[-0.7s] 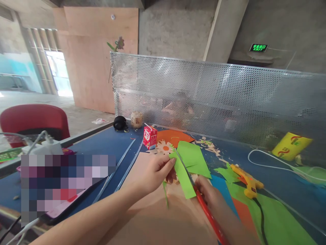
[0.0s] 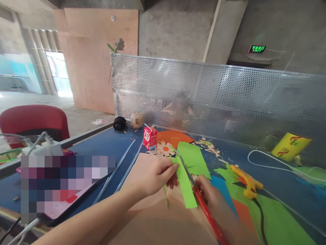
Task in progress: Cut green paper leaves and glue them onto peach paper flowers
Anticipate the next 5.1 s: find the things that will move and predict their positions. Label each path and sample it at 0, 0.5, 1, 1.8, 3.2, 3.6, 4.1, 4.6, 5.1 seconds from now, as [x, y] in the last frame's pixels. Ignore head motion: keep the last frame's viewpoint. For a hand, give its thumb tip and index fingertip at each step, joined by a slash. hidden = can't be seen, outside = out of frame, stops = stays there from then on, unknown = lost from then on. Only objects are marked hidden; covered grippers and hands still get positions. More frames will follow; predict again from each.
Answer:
red-handled scissors: [197, 191] [201, 179] [201, 178] [203, 180] [199, 181] [202, 176] [209, 173] [199, 182] [204, 178]
green paper strip: [185, 182] [173, 156] [169, 155] [170, 158] [181, 182] [180, 173] [184, 165] [183, 173] [177, 185]
left hand: [179, 164]/[177, 180] [174, 157]/[171, 169] [170, 156]/[170, 156] [169, 154]/[169, 155] [184, 190]/[183, 177] [178, 166]/[175, 160] [178, 163]/[176, 161] [179, 164]/[177, 172] [181, 178]/[186, 181]
right hand: [190, 188]/[194, 193] [193, 181]/[201, 185] [196, 175]/[206, 182] [198, 177]/[207, 181] [189, 184]/[195, 179] [192, 181]/[198, 176] [195, 176]/[203, 173] [186, 190]/[195, 182] [190, 179]/[197, 176]

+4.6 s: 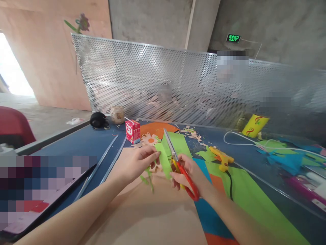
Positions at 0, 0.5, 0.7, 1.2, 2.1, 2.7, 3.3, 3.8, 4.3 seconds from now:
red-handled scissors: [179, 167] [184, 162] [182, 165] [190, 158] [179, 173] [179, 173] [181, 175] [179, 175] [178, 175]
green paper strip: [165, 161] [159, 173] [160, 176] [165, 153] [139, 135] [143, 143] stops
left hand: [160, 153]/[159, 162] [163, 166]/[169, 168] [165, 170]/[170, 168] [159, 152]/[163, 152] [148, 141]/[146, 137] [154, 146]/[157, 147] [154, 147]/[159, 145] [154, 145]/[159, 146] [154, 146]/[159, 148]
right hand: [167, 175]/[176, 167] [171, 165]/[178, 162] [173, 169]/[179, 163] [177, 160]/[186, 159] [169, 176]/[175, 173] [169, 174]/[175, 173] [169, 176]/[175, 175] stops

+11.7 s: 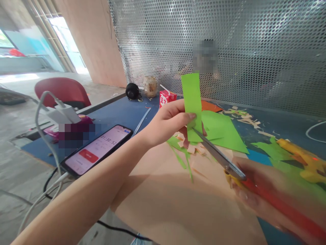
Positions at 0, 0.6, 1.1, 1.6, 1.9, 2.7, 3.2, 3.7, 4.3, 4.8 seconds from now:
red-handled scissors: [244, 182] [243, 179] [249, 159] [255, 153] [256, 150] [254, 145] [258, 141] [239, 146] [244, 153] [268, 160]
green paper strip: [192, 106] [191, 107] [186, 101] [211, 129] [213, 131] [190, 117] [198, 114] [194, 112] [175, 99] [180, 105]
green paper sheet with a slit: [220, 131] [220, 131] [220, 131] [220, 131] [220, 131] [220, 131] [220, 131] [220, 131] [220, 131] [224, 118]
left hand: [197, 115]/[204, 116] [197, 116]/[199, 119] [194, 107]/[191, 112] [221, 135]/[209, 140] [223, 136]/[214, 146] [198, 121]/[192, 122] [198, 121]/[194, 123] [193, 118]/[188, 123] [175, 110]/[174, 96] [177, 120]/[184, 115]
right hand: [227, 192]/[232, 185] [225, 188]/[230, 183] [226, 159]/[234, 160] [223, 153]/[236, 146] [225, 150]/[238, 146] [241, 144]/[250, 143] [243, 142]/[256, 139] [235, 146]/[244, 145] [244, 146]/[254, 140] [205, 136]/[210, 136]

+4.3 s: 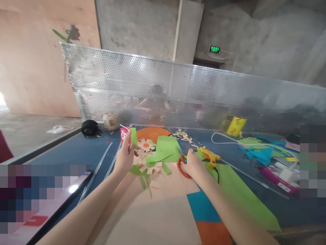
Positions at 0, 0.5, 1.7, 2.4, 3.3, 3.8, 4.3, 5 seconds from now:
red-handled scissors: [183, 164] [192, 165] stops
green paper strip: [134, 137] [139, 140] [145, 142] [135, 136] [169, 145] [170, 147] [171, 148] [163, 171]
peach paper flower with green center: [152, 165] [152, 165] [151, 163] [155, 155] [162, 159] [167, 165] [162, 158] [155, 149]
left hand: [135, 145]/[133, 134] [138, 152]/[143, 146] [147, 155]/[152, 147] [140, 146]/[145, 140] [166, 161]/[153, 171] [166, 170]/[159, 178] [160, 159]/[154, 168] [154, 153]/[152, 156]
right hand: [183, 159]/[188, 154] [160, 159]/[164, 158] [152, 163]/[155, 151] [159, 155]/[160, 147] [169, 144]/[164, 146] [165, 156]/[164, 154] [172, 149]/[172, 147] [159, 160]/[157, 160]

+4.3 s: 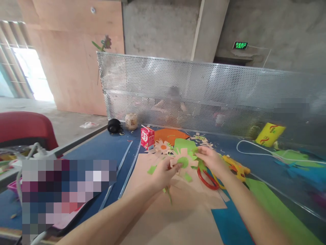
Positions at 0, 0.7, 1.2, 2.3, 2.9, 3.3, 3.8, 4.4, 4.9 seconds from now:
green paper strip: [193, 152] [185, 177] [192, 184] [189, 178] [187, 177] [188, 177] [185, 178] [197, 164] [184, 164]
peach paper flower with green center: [183, 162] [176, 152] [182, 158] [181, 154] [179, 152] [180, 152] [179, 152] [177, 162] [176, 171]
left hand: [182, 163]/[176, 172] [176, 156]/[173, 159] [182, 164]/[180, 164] [181, 161]/[178, 164] [180, 159]/[174, 160] [178, 159]/[172, 162] [179, 159]/[174, 162] [171, 162]/[169, 164] [179, 161]/[177, 165]
right hand: [193, 154]/[194, 151] [181, 164]/[178, 164] [190, 172]/[186, 172] [185, 162]/[182, 166] [184, 161]/[182, 163] [185, 161]/[183, 162] [183, 168]/[179, 164] [196, 158]/[195, 157] [191, 156]/[191, 160]

